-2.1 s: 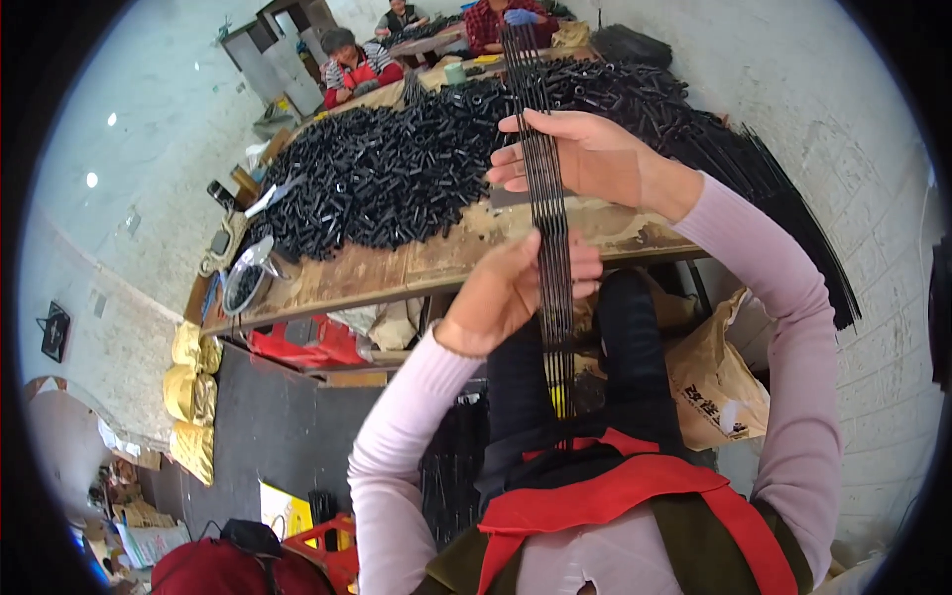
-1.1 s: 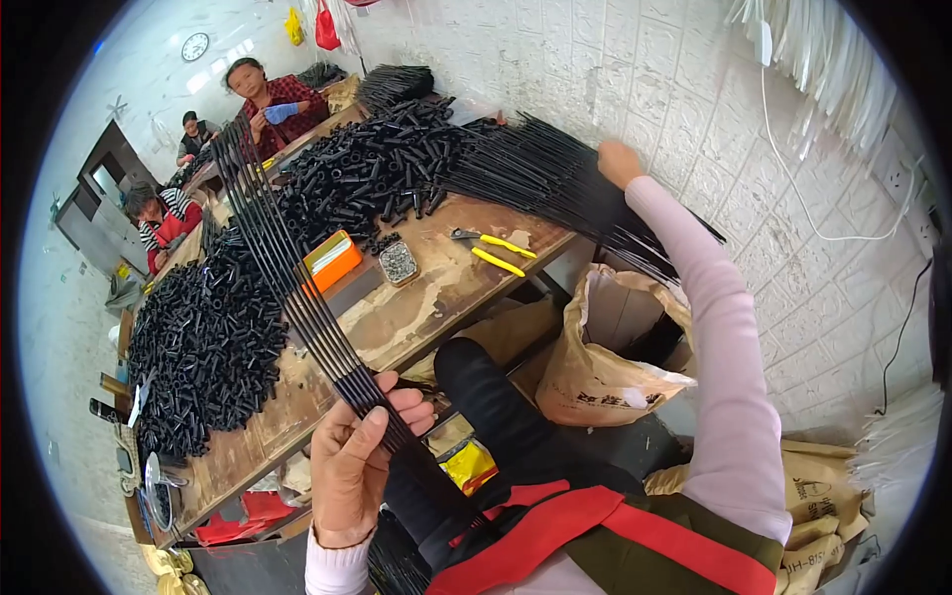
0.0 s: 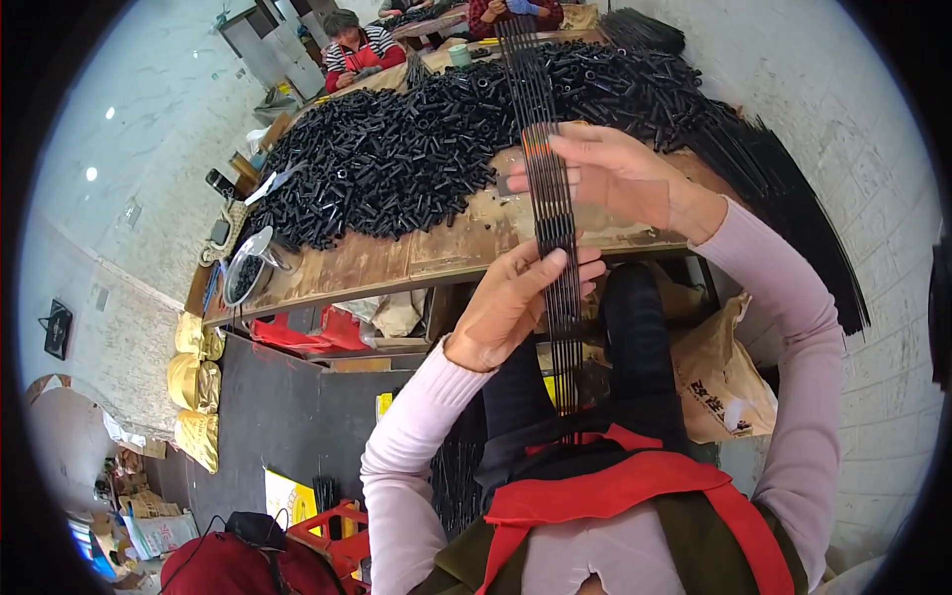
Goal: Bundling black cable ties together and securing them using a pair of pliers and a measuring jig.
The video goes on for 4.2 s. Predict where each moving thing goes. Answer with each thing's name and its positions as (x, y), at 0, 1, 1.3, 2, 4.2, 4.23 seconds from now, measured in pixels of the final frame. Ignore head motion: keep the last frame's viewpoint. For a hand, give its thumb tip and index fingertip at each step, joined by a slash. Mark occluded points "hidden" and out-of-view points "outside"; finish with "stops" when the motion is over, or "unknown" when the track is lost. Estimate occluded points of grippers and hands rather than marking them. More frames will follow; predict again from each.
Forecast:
bundle of long black ribs: (553, 231) (566, 239) (559, 225) (566, 200) (561, 223) (561, 223)
left hand: (560, 251)/(578, 241) (519, 225)/(526, 217) (550, 207)/(553, 190) (567, 236)/(571, 216) (560, 197)/(561, 183) (560, 198)/(562, 183)
right hand: (553, 144)/(525, 144) (555, 261)/(545, 257) (553, 269)/(545, 265) (582, 230)/(576, 225) (616, 192)/(589, 166) (616, 192)/(590, 166)

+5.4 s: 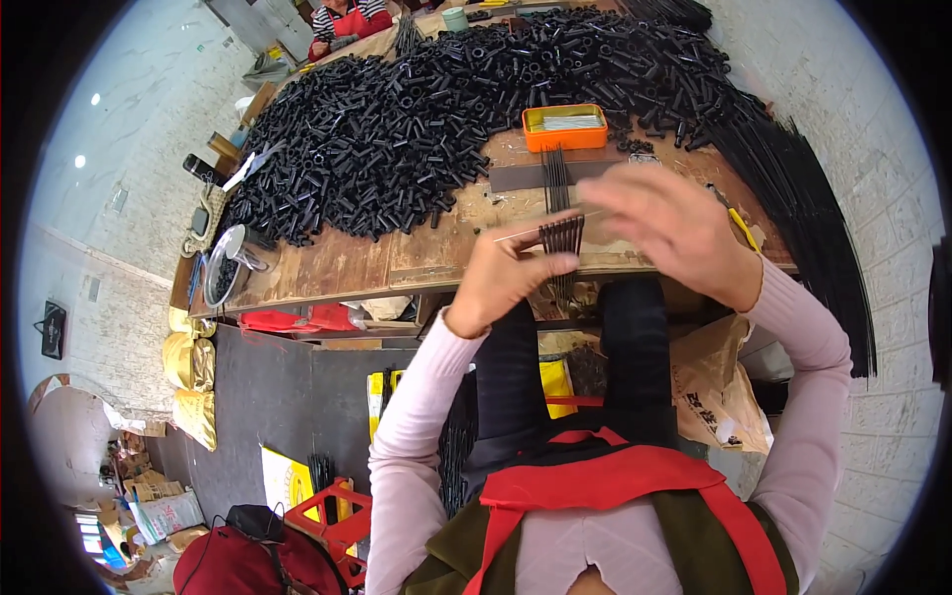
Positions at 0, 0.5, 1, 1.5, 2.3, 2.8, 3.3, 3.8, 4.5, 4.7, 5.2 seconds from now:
bundle of long black ribs: (561, 253) (563, 242) (567, 248) (566, 246) (567, 247) (567, 247) (559, 299) stops
thin silver wire: (538, 228) (578, 266) (590, 341) (580, 339) (585, 327) (587, 320) (528, 476) (529, 479) (535, 471) stops
thin silver wire: hidden hidden hidden (562, 152) (551, 152) (549, 158) (547, 165) (545, 169) stops
left hand: (571, 267)/(569, 222) (576, 291)/(585, 233) (551, 292)/(588, 234) (548, 276)/(590, 235) unknown
right hand: (624, 224)/(599, 198) (602, 151)/(598, 147) (576, 114)/(576, 115) (600, 169)/(579, 150) (577, 154)/(571, 147) (569, 125)/(570, 121) (578, 148)/(562, 141) (597, 171)/(575, 160) (579, 162)/(574, 158) stops

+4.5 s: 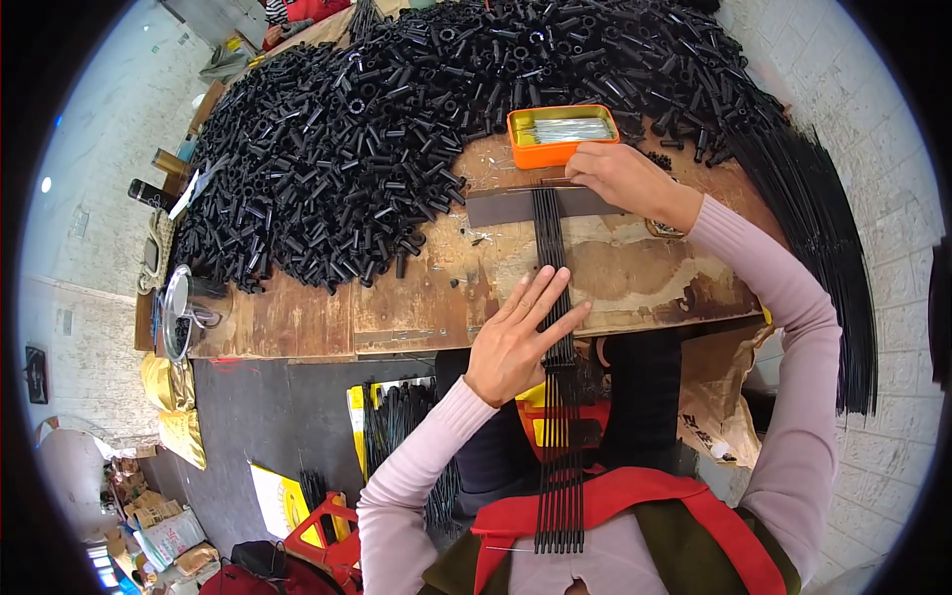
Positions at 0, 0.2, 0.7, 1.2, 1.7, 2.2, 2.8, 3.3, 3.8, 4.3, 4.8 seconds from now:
bundle of long black ribs: (559, 357) (557, 357) (559, 358) (558, 359) (558, 358) (557, 344) (559, 302) (654, 419) (609, 368) (593, 350) (584, 387)
thin silver wire: (535, 552) (535, 551) (539, 550) (539, 552) (539, 547) (550, 503) (559, 359) hidden hidden hidden hidden
thin silver wire: (538, 184) (533, 186) (529, 186) (531, 186) (539, 185) (534, 183) (584, 305) (639, 516) hidden hidden hidden
left hand: (531, 348)/(589, 304) (531, 348)/(589, 303) (534, 348)/(589, 302) (535, 349)/(587, 301) (534, 348)/(587, 302) (542, 339)/(586, 297) (559, 236)/(567, 210) (625, 421)/(622, 430) (641, 478)/(712, 523) (575, 427)/(581, 406) (522, 393)/(524, 366)
right hand: (581, 181)/(574, 174) (582, 184)/(575, 178) (579, 186)/(571, 177) (581, 185)/(572, 177) (591, 181)/(584, 173) (562, 172)/(556, 167) (558, 381)/(539, 365) unknown

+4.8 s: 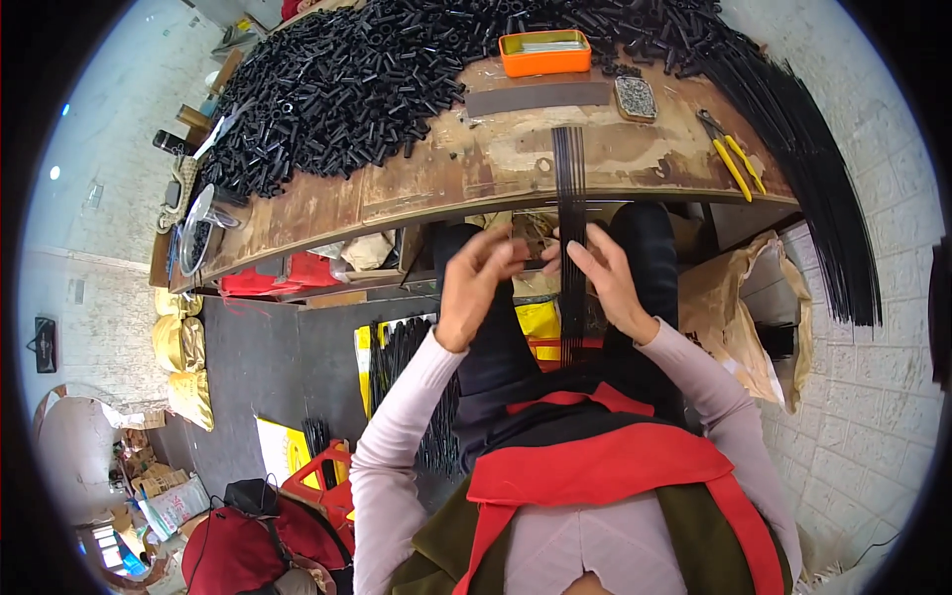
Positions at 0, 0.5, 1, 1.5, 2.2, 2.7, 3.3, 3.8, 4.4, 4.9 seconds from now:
bundle of long black ribs: (571, 245) (573, 233) (555, 231) (561, 227) (566, 228) (559, 230) (575, 373) (567, 384) (578, 392) (575, 392)
thin silver wire: hidden (582, 215) hidden hidden hidden hidden (554, 267) (546, 295) (566, 283) (556, 283)
thin silver wire: hidden (580, 207) hidden hidden hidden hidden (560, 253) (552, 279) (569, 270) (556, 271)
large black plastic sleeve: hidden hidden hidden hidden (375, 124) (472, 164) (376, 215) (460, 249) (509, 271) (466, 298)
small black plastic cap: hidden hidden hidden hidden hidden hidden (468, 153) (555, 262) (525, 266) (500, 269)
left hand: (512, 256)/(514, 237) (526, 216)/(535, 213) (441, 52)/(443, 48) (474, 48)/(489, 39) (393, 124)/(385, 106) (490, 167)/(476, 155) (527, 219)/(537, 188) (540, 246)/(564, 249) (529, 254)/(552, 250) (498, 282)/(508, 275)
right hand: (573, 247)/(557, 245) (563, 240)/(554, 233) (554, 240)/(548, 240) (556, 239)/(549, 238) (556, 234)/(550, 231) (553, 233)/(546, 231) (551, 321)/(544, 317) (542, 347)/(536, 343) (554, 338)/(551, 334) (549, 337)/(545, 332)

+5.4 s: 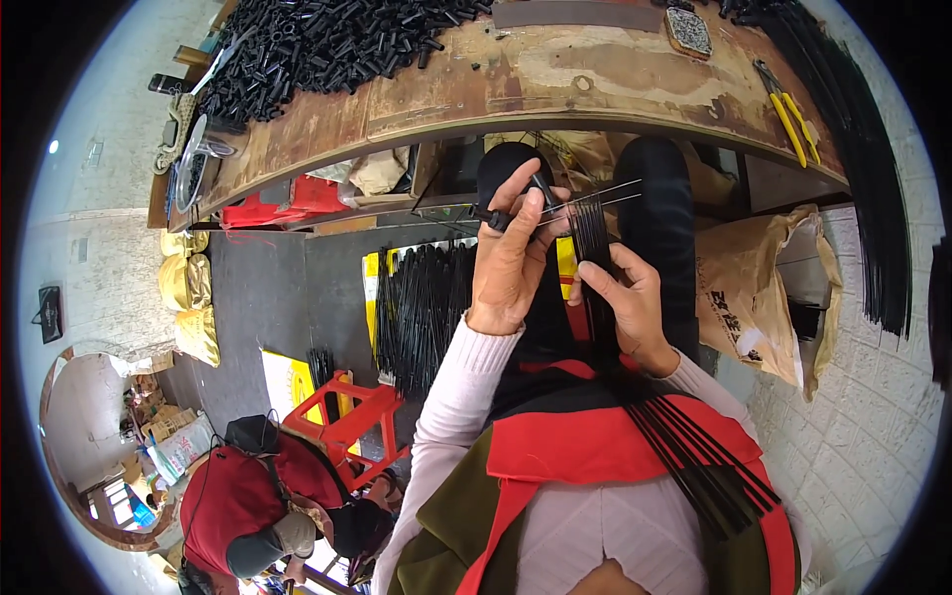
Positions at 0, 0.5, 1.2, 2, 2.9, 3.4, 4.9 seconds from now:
bundle of long black ribs: (604, 335) (603, 338) (601, 345) (605, 350) (605, 354) (607, 357) (600, 361)
large black plastic sleeve: (491, 217) (497, 216) (501, 239) (504, 224) (497, 195) (556, 165) (551, 164)
small black plastic cap: (541, 187) (541, 188) (542, 199) (552, 193) (562, 193) hidden hidden
left hand: (534, 197)/(534, 166) (538, 201)/(544, 192) (545, 226)/(546, 198) (545, 218)/(554, 191) (529, 164)/(543, 130) (562, 184)/(559, 165) (549, 173)/(559, 158)
right hand: (583, 267)/(578, 260) (581, 269)/(575, 262) (575, 268)/(570, 258) (583, 259)/(571, 252) (587, 260)/(567, 232) (587, 265)/(567, 233) (582, 257)/(563, 224)

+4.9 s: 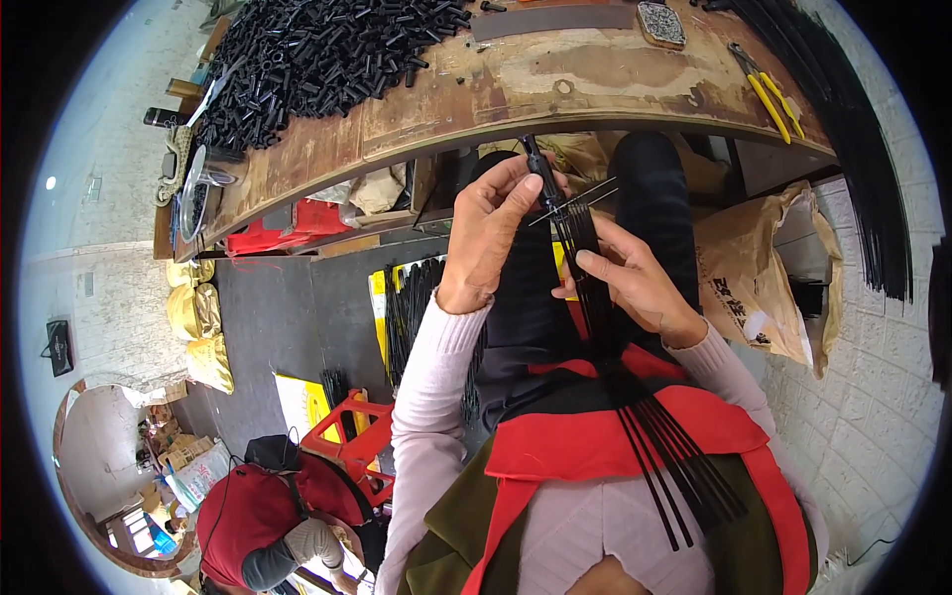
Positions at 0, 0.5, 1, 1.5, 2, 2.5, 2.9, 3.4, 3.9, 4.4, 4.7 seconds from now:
bundle of long black ribs: (605, 354) (611, 356) (605, 351) (607, 352) (604, 346) (539, 290) (536, 257) (534, 260) (524, 266) stops
thin silver wire: (576, 207) (584, 206) (575, 207) (577, 206) (580, 205) (542, 210) (528, 182) (520, 186) (516, 192) stops
thin silver wire: (576, 198) (584, 195) (575, 199) (578, 200) (574, 195) (538, 203) (524, 177) (516, 182) (512, 187) (511, 184) (517, 190)
large black plastic sleeve: (540, 168) (550, 173) (536, 177) (532, 180) (536, 179) (479, 180) (474, 157) (467, 171) (456, 178) (458, 180) (467, 182)
left hand: (539, 177)/(548, 162) (547, 183)/(556, 164) (555, 226)/(508, 164) (546, 223)/(510, 159) (543, 230)/(537, 190) (500, 232)/(495, 191) (501, 215)/(493, 165) (491, 224)/(489, 177) (484, 238)/(478, 183) (489, 241)/(482, 186) (490, 230)/(490, 187)
right hand: (579, 255)/(558, 225) (586, 252)/(564, 225) (578, 255)/(557, 224) (578, 258)/(555, 227) (574, 256)/(548, 233) (538, 252)/(530, 225) (530, 229)/(524, 220) (524, 234)/(522, 226) (526, 241)/(522, 234) (524, 242)/(524, 234) (534, 239)/(532, 231)

